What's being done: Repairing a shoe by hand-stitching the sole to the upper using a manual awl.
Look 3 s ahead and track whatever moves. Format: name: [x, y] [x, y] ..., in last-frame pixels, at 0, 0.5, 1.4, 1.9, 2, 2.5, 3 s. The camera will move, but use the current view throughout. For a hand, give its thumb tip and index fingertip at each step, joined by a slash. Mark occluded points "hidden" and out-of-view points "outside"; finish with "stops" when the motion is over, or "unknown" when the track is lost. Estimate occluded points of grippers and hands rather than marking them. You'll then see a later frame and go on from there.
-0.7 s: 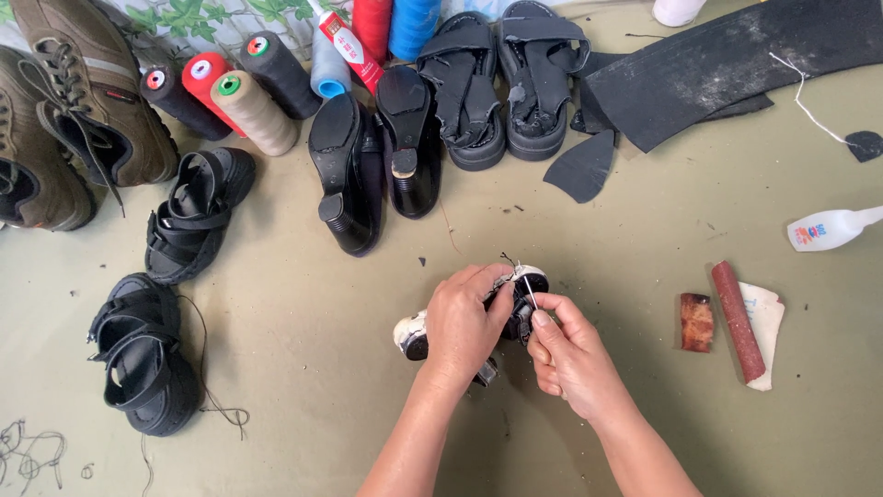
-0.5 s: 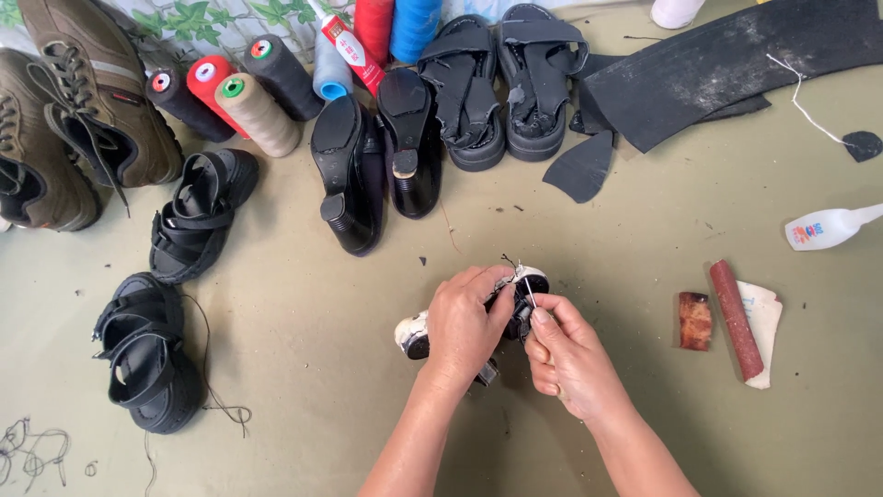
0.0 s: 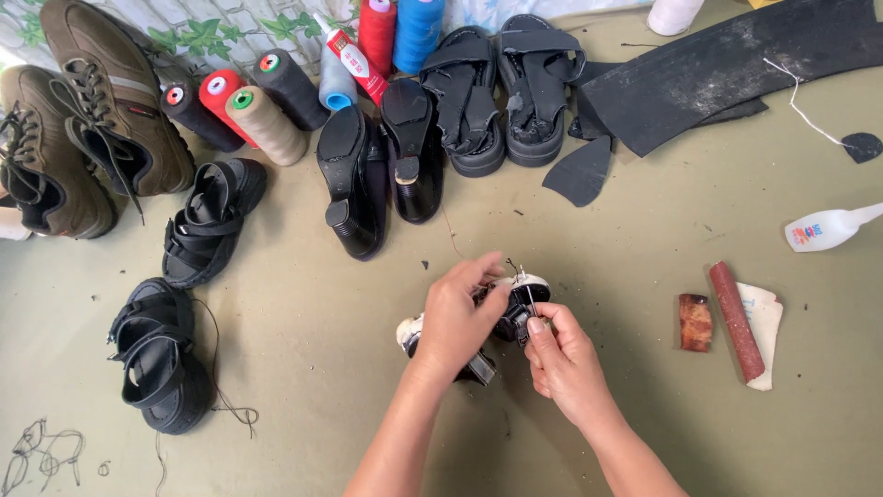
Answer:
stitching awl: [535, 318] [537, 319] [538, 322] [535, 328] stops
left hand: [502, 287]/[504, 262] [482, 278]/[488, 293] [499, 266]/[505, 281] [504, 278]/[511, 296] [502, 281]/[512, 296] [495, 293]/[508, 306] [488, 289]/[500, 298]
right hand: [533, 321]/[522, 321] [533, 328]/[522, 326] [533, 332]/[522, 326] [529, 342]/[525, 329] [529, 343]/[525, 330] stops

